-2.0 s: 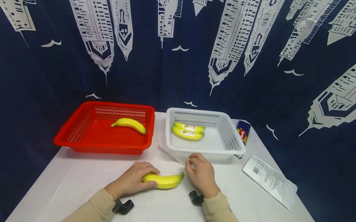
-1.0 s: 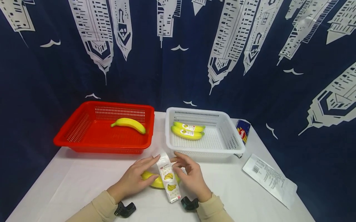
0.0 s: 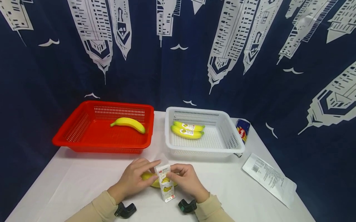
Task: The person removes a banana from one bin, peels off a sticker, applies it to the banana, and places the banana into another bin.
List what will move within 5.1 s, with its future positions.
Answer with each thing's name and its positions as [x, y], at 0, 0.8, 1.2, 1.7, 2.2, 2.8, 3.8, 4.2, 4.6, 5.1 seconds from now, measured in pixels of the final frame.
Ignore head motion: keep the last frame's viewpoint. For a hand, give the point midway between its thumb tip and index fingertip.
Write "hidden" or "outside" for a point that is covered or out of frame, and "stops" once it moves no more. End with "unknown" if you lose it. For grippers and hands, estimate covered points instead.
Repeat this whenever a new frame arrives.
white sticker backing strip: [164, 170] [165, 176] [163, 179] [176, 164] [182, 161] [178, 164] [171, 160] [165, 159] [172, 158] [188, 167]
banana picture sticker: [165, 176] [160, 187] [162, 189] [165, 175] [163, 173] [164, 177] [160, 170] [159, 167] [145, 154] [149, 160]
left hand: [163, 168] [166, 177] [167, 182] [163, 177] [161, 175] [160, 175] [156, 168] [154, 164] [143, 154] [149, 157]
right hand: [169, 173] [172, 173] [170, 174] [190, 162] [204, 157] [194, 159] [165, 180] [168, 178] [177, 173] [211, 175]

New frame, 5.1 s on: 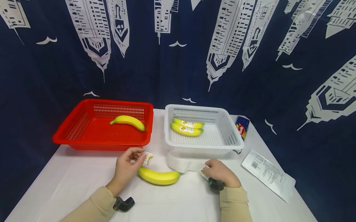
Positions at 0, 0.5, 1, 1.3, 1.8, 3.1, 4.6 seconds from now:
banana picture sticker: [148, 158] [154, 163] [155, 165] [157, 167] [158, 169] [159, 169] [159, 172]
left hand: [149, 154] [155, 162] [157, 165] [157, 166] [157, 165] [157, 167] [158, 172]
right hand: [211, 171] [221, 165] [213, 157] [179, 164] [166, 167] [168, 167] [167, 173]

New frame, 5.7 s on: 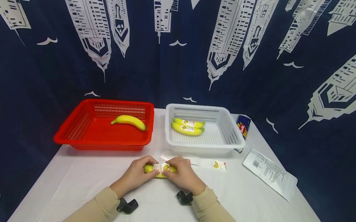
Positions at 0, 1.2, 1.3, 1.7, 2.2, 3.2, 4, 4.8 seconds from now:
yellow banana: [160, 171] [161, 172] [161, 172] [161, 172] [161, 172] [164, 171] [164, 170] [177, 171]
banana picture sticker: [161, 168] [162, 169] [162, 169] [161, 170] [160, 169] [165, 169] [165, 168] [176, 170]
left hand: [162, 169] [164, 170] [164, 170] [165, 170] [163, 171] [164, 169] [164, 169] [164, 158]
right hand: [167, 169] [170, 164] [169, 163] [165, 170] [166, 169] [172, 169] [173, 170] [184, 172]

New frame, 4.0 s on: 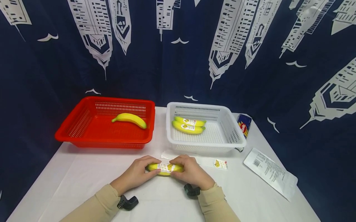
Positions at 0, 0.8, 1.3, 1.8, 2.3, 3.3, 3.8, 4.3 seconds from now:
yellow banana: [165, 169] [178, 170] [187, 171] [198, 152] [190, 126] [185, 134] [188, 134] [188, 134]
banana picture sticker: [166, 167] [178, 169] [188, 170] [199, 151] [190, 125] [185, 133] stops
left hand: [165, 167] [165, 157] [174, 141] [173, 140] [174, 141] stops
right hand: [174, 169] [186, 171] [196, 172] [207, 155] [199, 127] [195, 136] [192, 130] [177, 141]

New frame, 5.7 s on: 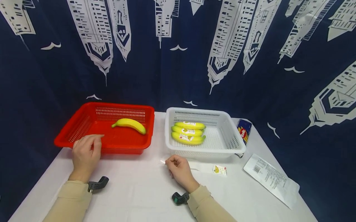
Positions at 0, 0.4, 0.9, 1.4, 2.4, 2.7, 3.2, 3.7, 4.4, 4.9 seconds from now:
yellow banana: [130, 123] [130, 123] [130, 123] [130, 123] [130, 123] [131, 123] [131, 123] [130, 123] [130, 119] [128, 115]
left hand: [106, 137] [105, 134] [105, 135] [105, 130] [127, 113] [120, 124] [118, 127] [117, 126] [117, 112] [109, 114]
right hand: [170, 163] [165, 159] [150, 142] [151, 142] [151, 142] [151, 142] [151, 142] [151, 142] [151, 142] [152, 145]

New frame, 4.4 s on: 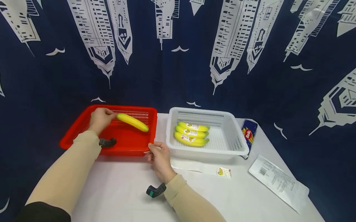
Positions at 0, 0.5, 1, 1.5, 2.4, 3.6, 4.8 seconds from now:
yellow banana: [132, 121] [129, 117] [164, 145] [173, 161] [170, 181] [171, 182] [171, 188]
white sticker backing strip: [199, 167] [199, 167] [199, 167] [199, 167] [199, 167] [192, 165] [165, 176]
left hand: [119, 115] [111, 116] [144, 149] [157, 164] [161, 183] [161, 181] [165, 177]
right hand: [153, 144] [154, 147] [190, 155] [199, 167] [213, 162] [211, 178] [174, 174]

